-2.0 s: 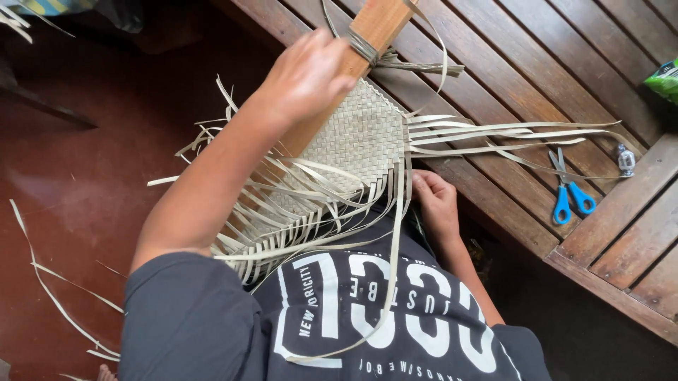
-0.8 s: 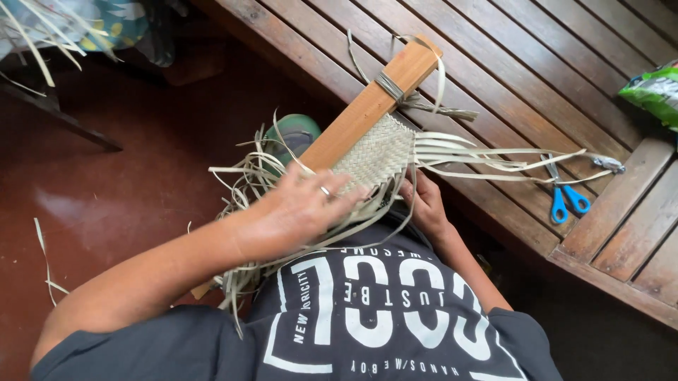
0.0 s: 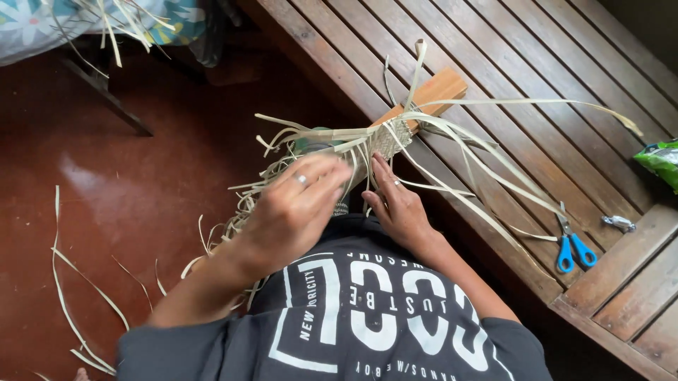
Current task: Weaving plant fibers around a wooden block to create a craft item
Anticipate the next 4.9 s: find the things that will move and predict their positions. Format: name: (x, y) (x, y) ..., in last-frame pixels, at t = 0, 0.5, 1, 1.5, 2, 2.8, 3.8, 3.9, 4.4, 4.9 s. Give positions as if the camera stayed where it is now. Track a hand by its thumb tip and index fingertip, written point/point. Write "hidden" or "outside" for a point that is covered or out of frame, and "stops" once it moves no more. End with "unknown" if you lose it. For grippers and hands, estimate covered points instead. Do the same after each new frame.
woven plant fiber piece with loose strips: (355, 164) (345, 184) (342, 173) (344, 172) (347, 173) (344, 170) (345, 166) (343, 169) (346, 186) (346, 182)
left hand: (341, 190)/(354, 171) (398, 127)/(390, 126) (388, 121)/(391, 115) (396, 118)/(395, 115) (402, 142)/(402, 130) (402, 126)/(402, 129) (396, 116)/(400, 81) (397, 119)/(395, 78) (423, 108)/(412, 108) (413, 105)/(411, 110)
right hand: (363, 193)/(371, 158) (375, 198)/(375, 162) (421, 139)/(417, 122) (404, 129)/(407, 133) (408, 112)/(411, 108) (442, 124)/(444, 121) (391, 186)/(380, 184) (401, 195)/(407, 201) (401, 135)/(399, 134) (407, 133)/(402, 134)

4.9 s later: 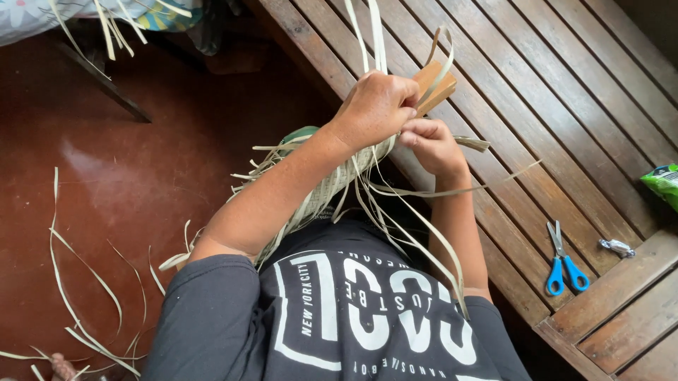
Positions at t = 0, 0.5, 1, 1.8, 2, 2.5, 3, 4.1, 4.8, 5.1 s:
woven plant fiber piece with loose strips: (334, 185) (336, 178) (337, 179) (334, 182) (333, 185) (333, 184) (328, 186) (316, 203) (328, 182) (328, 183)
left hand: (406, 110)/(403, 114) (410, 98)/(396, 101) (432, 97)/(427, 99) (381, 116)/(380, 125) (386, 115)/(383, 121) (381, 119)/(383, 130) (396, 121)/(390, 121) (381, 129)/(374, 129) (389, 129)/(383, 131) (395, 127)/(383, 132)
right hand: (401, 137)/(396, 138) (390, 144)/(389, 145) (388, 139)/(388, 139) (389, 136)/(390, 131) (391, 132)/(393, 130) (392, 132)/(394, 130) (395, 129)/(393, 130) (388, 121)/(392, 120) (397, 124)/(398, 121) (396, 123)/(394, 122)

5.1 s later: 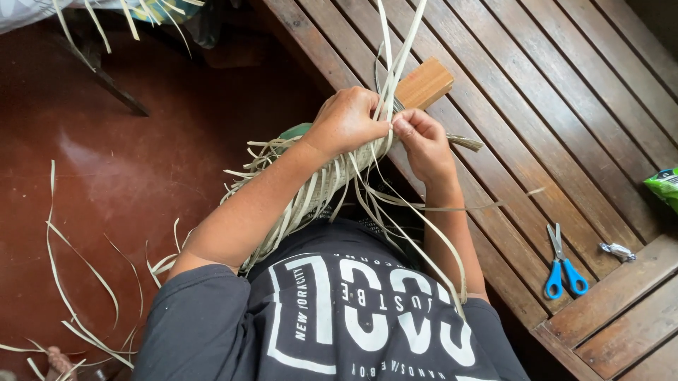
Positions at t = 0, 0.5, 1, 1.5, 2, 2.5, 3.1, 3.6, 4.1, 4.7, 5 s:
right hand: (393, 122)/(391, 121) (392, 122)/(390, 123) (390, 125)/(393, 123) (392, 125)/(394, 126) (395, 125)/(394, 126) (395, 127)/(397, 130) (392, 129)/(394, 127) (396, 130)/(406, 119) (392, 138)/(403, 127) (395, 137)/(395, 143) (402, 124)/(403, 128)

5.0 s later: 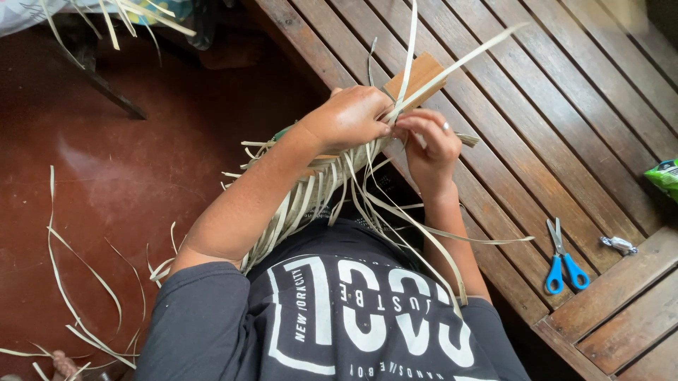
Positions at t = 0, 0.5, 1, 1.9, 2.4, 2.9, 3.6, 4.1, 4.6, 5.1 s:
left hand: (386, 129)/(375, 132) (380, 111)/(363, 113) (379, 121)/(366, 120) (364, 131)/(362, 141) (354, 127)/(363, 132) (377, 136)/(365, 147) (373, 135)/(363, 143) (366, 125)/(356, 132) (371, 133)/(363, 136) (370, 137)/(376, 136)
right hand: (397, 122)/(399, 126) (390, 119)/(387, 112) (383, 119)/(382, 116) (387, 118)/(389, 123) (385, 127)/(391, 128) (387, 128)/(393, 129) (382, 123)/(389, 125) (404, 114)/(402, 108) (366, 120)/(370, 115) (374, 122)/(378, 121)

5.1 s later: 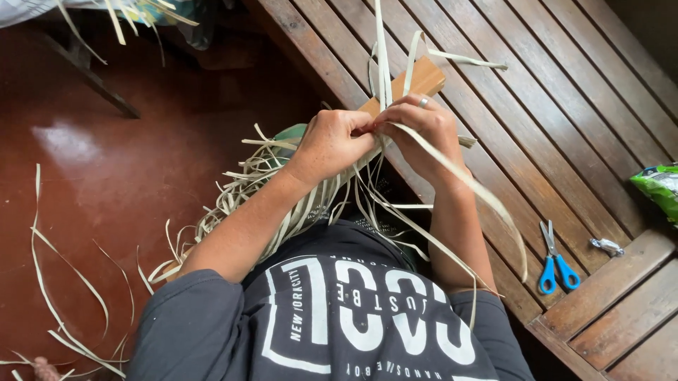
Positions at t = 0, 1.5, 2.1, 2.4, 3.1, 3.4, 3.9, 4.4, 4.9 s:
woven plant fiber piece with loose strips: (320, 190) (318, 192) (321, 189) (322, 191) (317, 188) (321, 187) (325, 185) (325, 180) (325, 175)
left hand: (372, 138)/(378, 137) (382, 132)/(378, 132) (379, 129)/(379, 127) (378, 125)/(375, 131) (377, 130)/(377, 131) (385, 121)/(380, 128) (386, 131)/(383, 131) (383, 127)/(380, 131) (370, 112)/(374, 119)
right hand: (376, 123)/(381, 122) (390, 114)/(399, 112) (390, 160)/(396, 156) (391, 151)/(394, 144) (390, 111)/(387, 108) (433, 103)/(451, 69) (403, 108)/(408, 109) (377, 151)/(384, 138) (640, 222)/(615, 215)

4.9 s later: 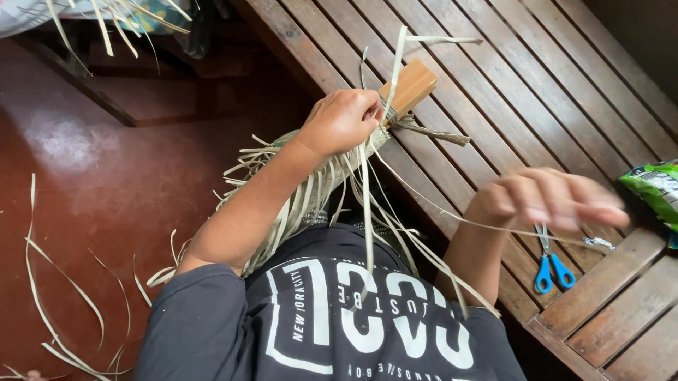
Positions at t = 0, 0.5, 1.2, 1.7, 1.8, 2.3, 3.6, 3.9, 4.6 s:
left hand: (367, 117)/(371, 124) (388, 124)/(380, 122) (386, 89)/(384, 94) (391, 19)/(338, 7) (393, 74)/(379, 71) (383, 111)/(384, 120) (384, 103)/(379, 95) (372, 131)/(361, 114) (366, 106)/(362, 116)
right hand: (630, 220)/(605, 213) (369, 188)/(366, 189) (375, 135)/(376, 131) (368, 131)/(367, 127) (367, 132)/(369, 128) (374, 140)/(369, 131) (370, 130)/(370, 128) (365, 133)/(369, 124) (370, 126)/(370, 125)

